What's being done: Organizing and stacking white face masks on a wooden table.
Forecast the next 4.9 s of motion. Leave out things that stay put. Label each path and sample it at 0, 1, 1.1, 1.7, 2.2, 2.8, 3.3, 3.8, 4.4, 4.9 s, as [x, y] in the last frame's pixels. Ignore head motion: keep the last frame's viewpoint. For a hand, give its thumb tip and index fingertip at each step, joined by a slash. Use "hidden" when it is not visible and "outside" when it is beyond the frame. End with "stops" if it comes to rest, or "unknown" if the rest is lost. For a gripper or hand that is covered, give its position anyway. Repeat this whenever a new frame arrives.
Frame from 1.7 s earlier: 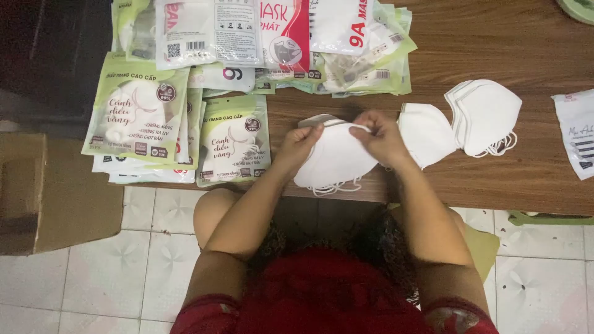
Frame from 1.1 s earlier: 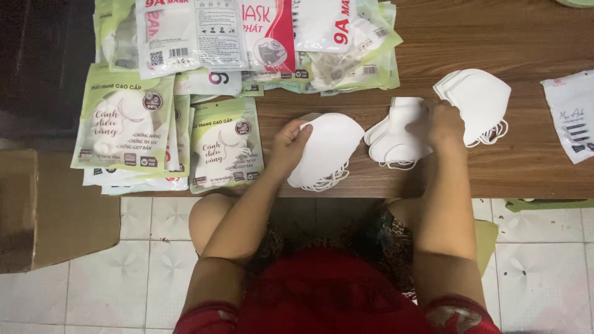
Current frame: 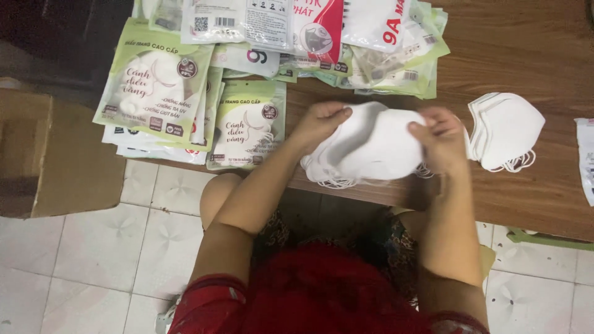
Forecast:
stack of white face masks: [332, 150] [332, 151] [331, 150] [345, 149] [353, 139] [353, 138] [350, 143] [351, 154] [345, 148] [350, 146]
white face mask: [386, 146] [381, 139] [376, 149] [363, 140] hidden hidden hidden hidden hidden hidden
white face mask: hidden hidden hidden [449, 139] [449, 139] [441, 139] [437, 154] [382, 153] hidden hidden
white face mask: hidden hidden hidden hidden hidden hidden hidden [448, 138] [426, 138] [433, 131]
left hand: [348, 110]/[353, 109] [339, 109]/[346, 111] [340, 112]/[346, 114] [350, 120]/[355, 109] [343, 121]/[350, 109] [344, 122]/[350, 109] [345, 132]/[355, 120] [355, 130]/[358, 130] [343, 125]/[344, 128] [344, 119]/[349, 120]
right hand: [407, 124]/[417, 112] [416, 114]/[417, 107] [399, 119]/[400, 113] [372, 119]/[386, 103] [420, 106]/[424, 96] [451, 124]/[455, 116] [412, 137]/[416, 127] [368, 130]/[374, 125] [431, 141]/[457, 115] [463, 112]/[472, 107]

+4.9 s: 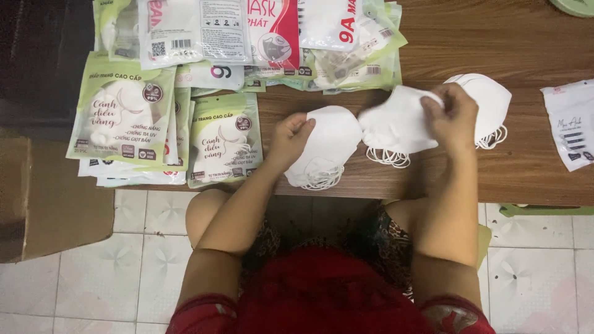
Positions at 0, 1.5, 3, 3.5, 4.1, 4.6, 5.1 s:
white face mask: [399, 121] [350, 137] hidden hidden hidden hidden hidden
white face mask: hidden [421, 126] [402, 124] [358, 159] [325, 147] stops
right hand: [426, 98]/[433, 93] [372, 109]/[373, 105] [412, 112]/[418, 107] [361, 140]/[366, 130] [332, 127]/[340, 114] [342, 126]/[342, 127] [339, 123]/[345, 127]

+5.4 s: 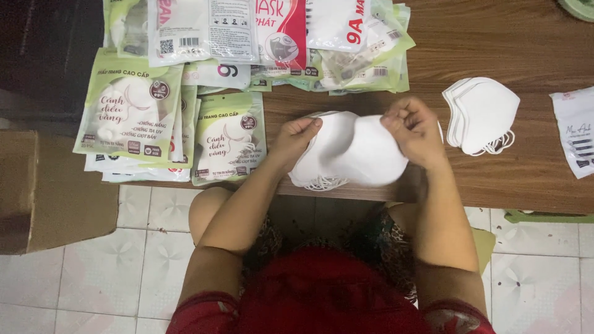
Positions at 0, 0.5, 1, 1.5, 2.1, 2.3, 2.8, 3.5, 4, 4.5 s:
stack of white face masks: [320, 152] [330, 155] [330, 152] [329, 150] [330, 161] [333, 160] [334, 155] [330, 153] [334, 156] [334, 152]
white face mask: [369, 152] [338, 151] hidden hidden hidden hidden hidden hidden hidden hidden
white face mask: [420, 128] [420, 128] [403, 130] [411, 123] [352, 154] [343, 156] hidden hidden hidden hidden
white face mask: hidden hidden hidden hidden [421, 126] [421, 126] [408, 130] [415, 120] [343, 144] hidden
left hand: [318, 120]/[324, 124] [328, 132]/[329, 135] [319, 130]/[320, 130] [321, 127]/[320, 124] [331, 135]/[337, 133] [335, 138]/[341, 135] [327, 131]/[333, 127] [324, 127]/[329, 123] [328, 130]/[333, 127] [326, 128]/[329, 123]
right hand: [384, 116]/[390, 113] [350, 124]/[355, 118] [411, 129]/[437, 108] [429, 121]/[436, 104] [356, 146]/[362, 137] [345, 148]/[350, 139] [423, 124]/[438, 111] [440, 118]/[456, 98] [358, 136]/[367, 111] [353, 130]/[360, 107]

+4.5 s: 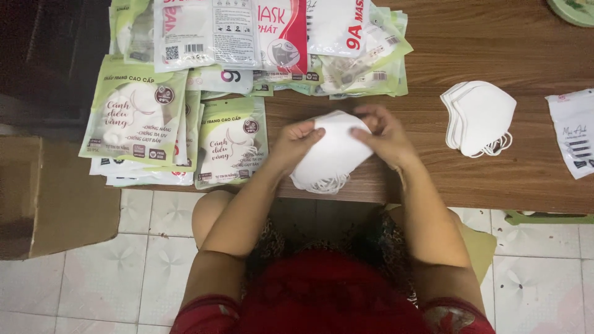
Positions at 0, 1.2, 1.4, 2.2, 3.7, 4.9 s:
stack of white face masks: [332, 151] [415, 136] stops
small stack of white face masks: hidden [328, 140] [326, 141] [323, 141] [337, 158] [328, 147]
white face mask: hidden [406, 134] [407, 135] [406, 129] [341, 161] hidden
white face mask: hidden hidden hidden hidden [424, 130] [406, 136]
left hand: [324, 132]/[328, 127] [310, 122]/[312, 116] [311, 123]/[313, 117] [313, 124]/[315, 120] [332, 144]/[336, 138] [321, 132]/[325, 127]
right hand: [351, 134]/[358, 111] [406, 132]/[432, 102] [409, 131]/[435, 106] [436, 112]/[440, 105] [349, 142]/[351, 139] [414, 128]/[425, 111]

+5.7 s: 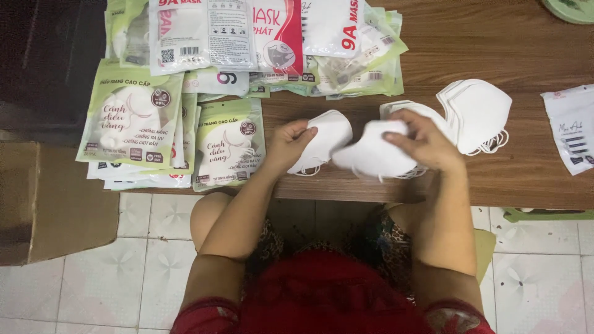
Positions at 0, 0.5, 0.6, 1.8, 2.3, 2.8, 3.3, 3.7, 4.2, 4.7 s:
small stack of white face masks: [320, 141] [333, 156] [334, 156] [324, 146] [323, 146] [323, 143] [342, 157] [341, 158] [330, 148] [329, 148]
white face mask: [376, 150] [337, 159] [335, 159] hidden hidden hidden hidden hidden hidden hidden
white face mask: hidden [413, 130] [413, 130] [413, 130] [403, 132] [483, 139] [400, 165] [398, 167] hidden hidden
left hand: [315, 130]/[318, 124] [325, 142]/[329, 138] [326, 143]/[330, 138] [317, 131]/[321, 126] [317, 132]/[320, 126] [310, 130]/[313, 125] [321, 137]/[324, 134] [331, 142]/[333, 136] [318, 132]/[318, 128] [315, 133]/[315, 128]
right hand: [386, 141]/[386, 126] [345, 143]/[348, 138] [342, 142]/[345, 137] [408, 127]/[424, 107] [409, 128]/[425, 107] [422, 124]/[422, 113] [358, 134]/[358, 124] [349, 136]/[350, 128] [414, 125]/[432, 102] [421, 128]/[437, 106]

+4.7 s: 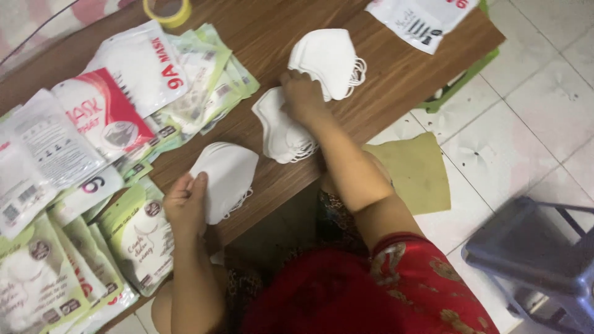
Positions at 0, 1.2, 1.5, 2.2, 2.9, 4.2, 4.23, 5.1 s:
white face mask: [286, 123] [266, 131] [265, 131] [210, 188] hidden hidden hidden hidden
white face mask: hidden hidden hidden [199, 157] [199, 157] [202, 170] [204, 170] [178, 201]
left hand: [201, 178]/[198, 173] [205, 174]/[205, 169] [205, 176]/[205, 169] [213, 176]/[213, 171] [207, 176]/[207, 170] [194, 174]/[195, 168] [192, 174]/[193, 168] [209, 175]/[207, 169]
right hand: [287, 107]/[285, 82] [294, 111]/[289, 89] [293, 104]/[288, 89] [231, 157]/[233, 152] [256, 118]/[253, 104] [268, 111]/[267, 102] [270, 110]/[268, 101] [230, 148]/[235, 144]

